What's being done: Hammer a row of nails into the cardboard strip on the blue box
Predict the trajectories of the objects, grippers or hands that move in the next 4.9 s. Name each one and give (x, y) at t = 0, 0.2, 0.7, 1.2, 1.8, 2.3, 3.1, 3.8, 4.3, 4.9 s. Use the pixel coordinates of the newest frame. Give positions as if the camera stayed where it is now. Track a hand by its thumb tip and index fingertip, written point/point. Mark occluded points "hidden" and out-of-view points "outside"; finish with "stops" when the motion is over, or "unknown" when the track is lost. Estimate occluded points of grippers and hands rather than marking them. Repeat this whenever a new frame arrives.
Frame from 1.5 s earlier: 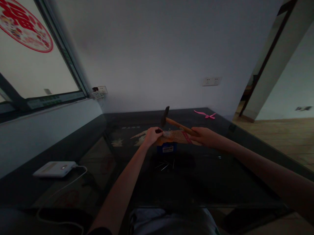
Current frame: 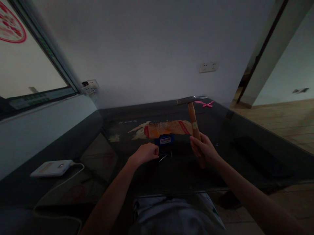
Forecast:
wooden-handled hammer: (195, 126) (195, 126) (194, 126) (194, 129) (193, 128) (193, 129) (189, 124) (179, 115) (180, 116) (181, 119)
small steel nail: (157, 156) (158, 156) (161, 151) (154, 127) (161, 121) (161, 124) stops
left hand: (156, 157)/(156, 156) (154, 155)/(156, 157) (159, 152)/(162, 151) (154, 127)/(153, 126) (161, 119)/(160, 118) (161, 123)/(161, 122) stops
right hand: (190, 137)/(195, 141) (189, 137)/(195, 141) (189, 137)/(194, 141) (189, 138)/(193, 142) (188, 137)/(192, 141) (188, 138)/(192, 141) (186, 136)/(190, 138) (187, 124)/(193, 125) (188, 125)/(194, 127) (189, 127)/(195, 129)

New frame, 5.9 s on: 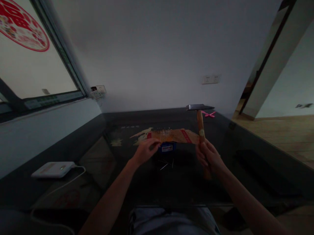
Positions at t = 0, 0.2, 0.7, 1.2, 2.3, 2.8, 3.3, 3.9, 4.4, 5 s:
wooden-handled hammer: (202, 134) (203, 139) (196, 142) (200, 140) (199, 141) (199, 141) (198, 142) (196, 142) stops
small steel nail: hidden hidden (162, 161) (167, 153) (164, 131) (168, 129) stops
left hand: (159, 145)/(162, 143) (165, 158)/(167, 158) (160, 161)/(160, 161) (165, 158)/(167, 157) (163, 132)/(163, 132) (168, 128)/(168, 128) stops
right hand: (200, 143)/(199, 146) (198, 146)/(202, 152) (193, 150)/(195, 153) (196, 146)/(199, 151) (195, 146)/(199, 151) (195, 147)/(198, 152) (194, 147)/(197, 152) (192, 148)/(195, 152) stops

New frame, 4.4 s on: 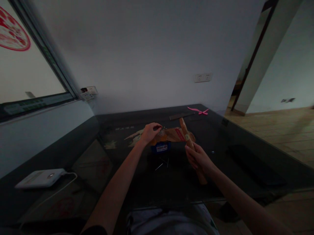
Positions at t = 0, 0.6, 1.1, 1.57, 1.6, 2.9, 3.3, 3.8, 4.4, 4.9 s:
wooden-handled hammer: (188, 140) (188, 140) (183, 121) (180, 126) (180, 128) (178, 124) (179, 124) (181, 122) (171, 125) (171, 125)
left hand: (161, 129)/(162, 128) (161, 129)/(163, 128) (161, 130)/(162, 130) (162, 131)/(162, 130) (162, 131)/(162, 130) (162, 131)/(162, 130) (162, 131)/(162, 131) (154, 133)/(153, 129) (155, 132)/(156, 131) (155, 132)/(156, 131)
right hand: (185, 146)/(188, 150) (184, 147)/(188, 150) (185, 133)/(191, 134) (186, 134)/(192, 135) (187, 134)/(192, 135) (185, 134)/(189, 135) (186, 135)/(191, 137) (186, 132)/(192, 135) (178, 134)/(182, 136) (178, 134)/(182, 136)

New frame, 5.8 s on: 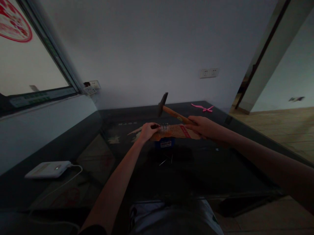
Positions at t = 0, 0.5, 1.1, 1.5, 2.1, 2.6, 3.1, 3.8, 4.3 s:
wooden-handled hammer: (179, 117) (175, 120) (174, 120) (188, 119) (207, 127) (201, 129) stops
shiny steel nail: (162, 163) (162, 163) (162, 163) (162, 163) (162, 163) (162, 163) (163, 154) (168, 144) (165, 141)
left hand: (160, 128)/(160, 127) (159, 128)/(158, 127) (158, 128)/(158, 127) (156, 126)/(154, 119) (165, 151)/(166, 152) (162, 160)/(161, 159) (158, 159)/(162, 159) (165, 148)/(167, 145) (164, 142)/(164, 141)
right hand: (185, 126)/(191, 128) (182, 129)/(186, 130) (181, 128)/(186, 129) (190, 131)/(193, 135) (200, 135)/(203, 139) (195, 138)/(199, 139) stops

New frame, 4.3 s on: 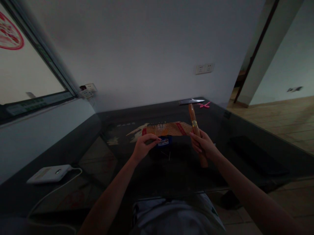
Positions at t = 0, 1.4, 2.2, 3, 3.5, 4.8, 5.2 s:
wooden-handled hammer: (195, 126) (190, 121) (181, 119) (181, 121) (191, 116) (199, 125) (198, 126)
shiny steel nail: (160, 140) (164, 124) (163, 127) (162, 127) (164, 124) hidden hidden
left hand: (160, 141)/(160, 140) (164, 123)/(164, 123) (164, 124)/(163, 123) (164, 125)/(163, 123) (165, 125)/(164, 124) (160, 154)/(161, 154) (160, 153)/(162, 154)
right hand: (190, 134)/(193, 135) (186, 131)/(189, 131) (189, 127)/(193, 127) (189, 129)/(193, 129) (190, 128)/(193, 129) (195, 132)/(198, 134) (194, 132)/(197, 134)

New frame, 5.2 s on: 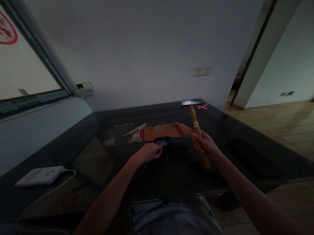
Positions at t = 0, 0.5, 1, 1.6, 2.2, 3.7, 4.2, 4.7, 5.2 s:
wooden-handled hammer: (196, 127) (196, 127) (195, 127) (195, 128) (193, 129) (183, 116) (184, 119) (191, 119) (198, 128)
small steel nail: (161, 151) (166, 149) (169, 151) (165, 118) (166, 123) (164, 126) stops
left hand: (158, 154)/(160, 155) (164, 150)/(166, 149) (170, 152)/(170, 150) (165, 119)/(165, 116) (165, 123)/(166, 121) (165, 126)/(164, 125) (165, 126)/(164, 125) (160, 124)/(161, 122) (164, 157)/(168, 157)
right hand: (192, 134)/(195, 136) (192, 135)/(195, 136) (191, 134)/(195, 136) (191, 135)/(194, 137) (189, 136)/(192, 137) (190, 129)/(193, 127) (192, 129)/(196, 129) (193, 131)/(198, 132) (193, 133)/(196, 136)

